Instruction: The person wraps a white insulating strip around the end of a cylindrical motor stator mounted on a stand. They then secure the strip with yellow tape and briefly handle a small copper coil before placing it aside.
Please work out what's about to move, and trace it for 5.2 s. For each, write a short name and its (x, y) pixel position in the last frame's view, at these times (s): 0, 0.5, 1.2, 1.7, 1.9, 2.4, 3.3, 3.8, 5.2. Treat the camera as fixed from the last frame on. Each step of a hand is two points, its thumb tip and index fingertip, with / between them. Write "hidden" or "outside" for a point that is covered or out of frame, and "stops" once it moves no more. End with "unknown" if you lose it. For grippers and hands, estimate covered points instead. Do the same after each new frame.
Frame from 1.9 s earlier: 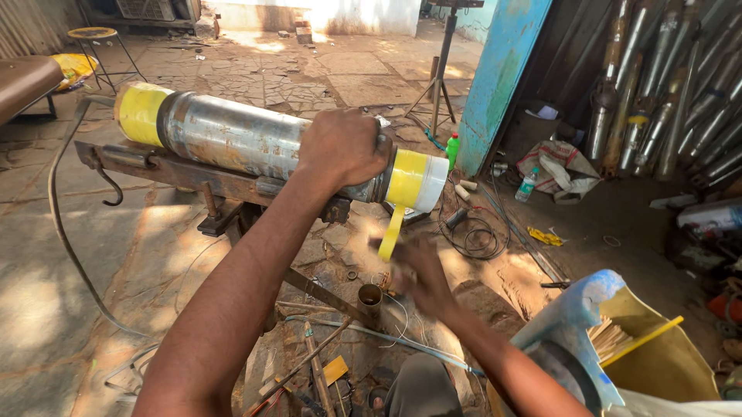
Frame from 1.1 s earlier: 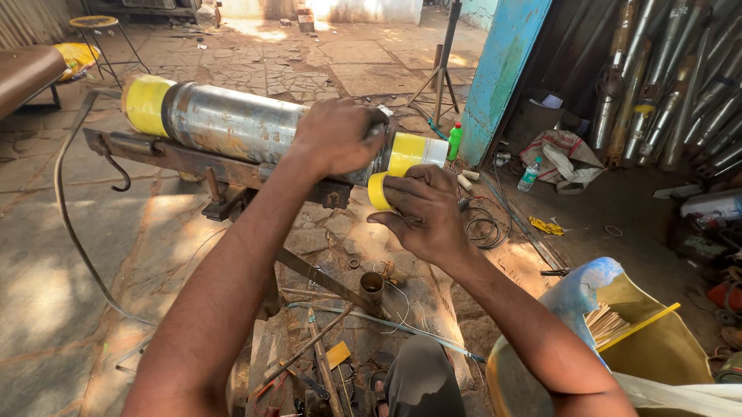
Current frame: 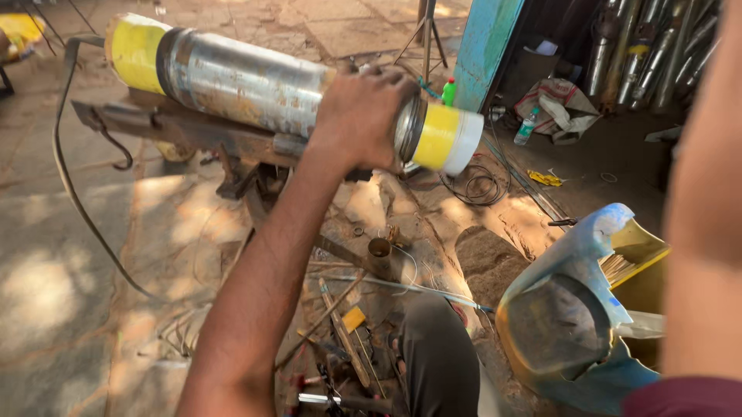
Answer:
yellow tape roll: (532, 340) outside hidden hidden hidden hidden hidden hidden hidden
cylindrical metal motor stator with taped ends: (284, 93) (283, 104) (281, 128) (277, 137) (273, 126) (263, 104) (262, 115) (329, 201) (329, 201)
left hand: (387, 169)/(399, 89) (469, 244)/(495, 179) (283, 235)/(340, 154) (388, 217)/(337, 186) (380, 193)/(362, 164) (354, 182)/(387, 135) (353, 174)/(330, 135) (213, 305)/(148, 312) (272, 343)/(263, 341)

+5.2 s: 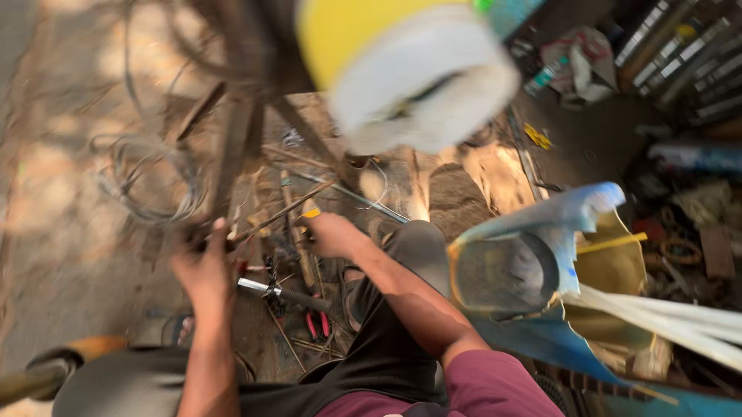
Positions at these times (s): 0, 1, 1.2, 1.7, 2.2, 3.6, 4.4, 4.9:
small dark metal part: (199, 237) (171, 233) (169, 243) (164, 267) (194, 249) (207, 255) (242, 241) (236, 240)
dark metal pliers: hidden hidden outside outside outside (329, 226) (290, 251) (287, 251)
left hand: (221, 227)/(209, 222) (196, 219)/(188, 222) (193, 220)/(186, 220) (181, 254)/(175, 254) (206, 237)/(205, 236) (228, 241)/(218, 240) (260, 235)/(252, 235) (256, 233)/(247, 230)
right hand: (307, 246)/(296, 226) (272, 243)/(277, 238) (250, 236)/(246, 225) (286, 220)/(291, 182) outside/(436, 416) (310, 222)/(307, 201) (296, 266)/(297, 243) (297, 261)/(299, 242)

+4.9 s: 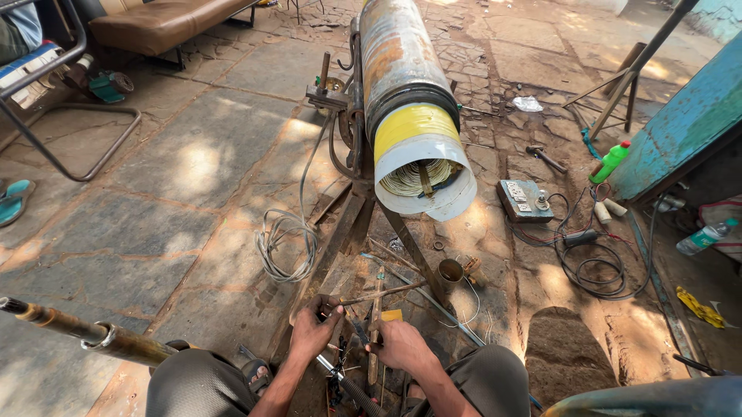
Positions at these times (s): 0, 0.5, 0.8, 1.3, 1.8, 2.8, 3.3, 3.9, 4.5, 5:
pink and green twine spool: (493, 381) (493, 381) (493, 381) (493, 381) (487, 382) outside outside outside hidden hidden
broken blue plastic container holding strips: (643, 400) (643, 400) (643, 400) (643, 400) (643, 400) (643, 400) (643, 400) (643, 400) outside outside
small dark metal part: (326, 309) (311, 301) (352, 306) (362, 335) (365, 377) (390, 343) (365, 341) (347, 350) (341, 352) (342, 361)
dark metal pliers: (361, 332) hidden hidden hidden hidden hidden hidden outside stops
left hand: (343, 308)/(337, 305) (331, 298)/(330, 295) (370, 307)/(366, 302) (380, 343)/(377, 340) (378, 388)/(371, 382) (398, 355)/(395, 345) (379, 356)/(377, 344) (358, 362)/(356, 351) (349, 365)/(348, 353) (346, 372)/(350, 360)
right hand: (368, 350)/(376, 332) (429, 325)/(429, 299) outside (492, 353)/(494, 336) (460, 392)/(506, 371) outside unknown

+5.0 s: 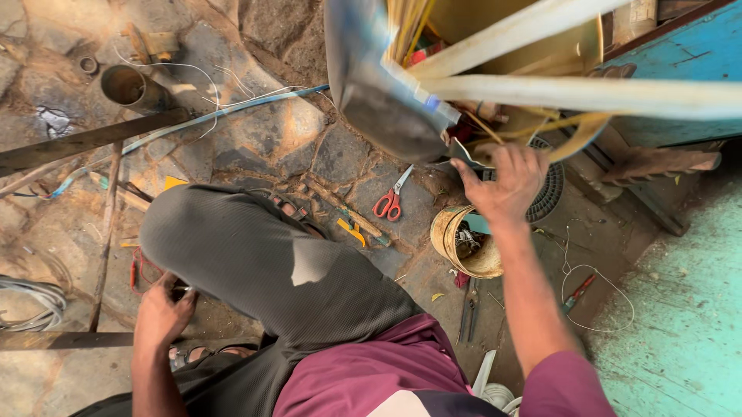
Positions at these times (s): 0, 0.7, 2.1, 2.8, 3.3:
broken blue plastic container holding strips: (458, 70) (428, 51) stops
small dark metal part: (179, 291) (153, 339) hidden hidden hidden
left hand: (191, 291)/(184, 276) (173, 323)/(162, 320) (233, 257)/(229, 258) (158, 139)/(170, 164) outside
right hand: (456, 158)/(489, 159) (346, 212)/(355, 207) (215, 259)/(205, 233) unknown

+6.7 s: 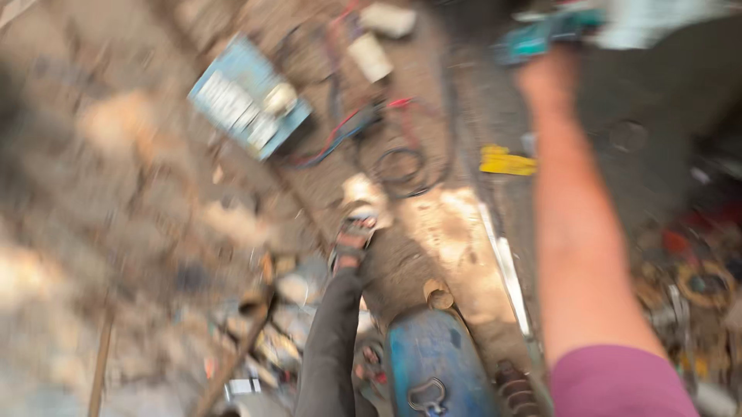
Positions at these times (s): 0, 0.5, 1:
plastic water bottle with teal label: (545, 35) (559, 37) (509, 115)
right hand: (511, 66)/(543, 32) (517, 20)/outside (498, 111)/(514, 84)

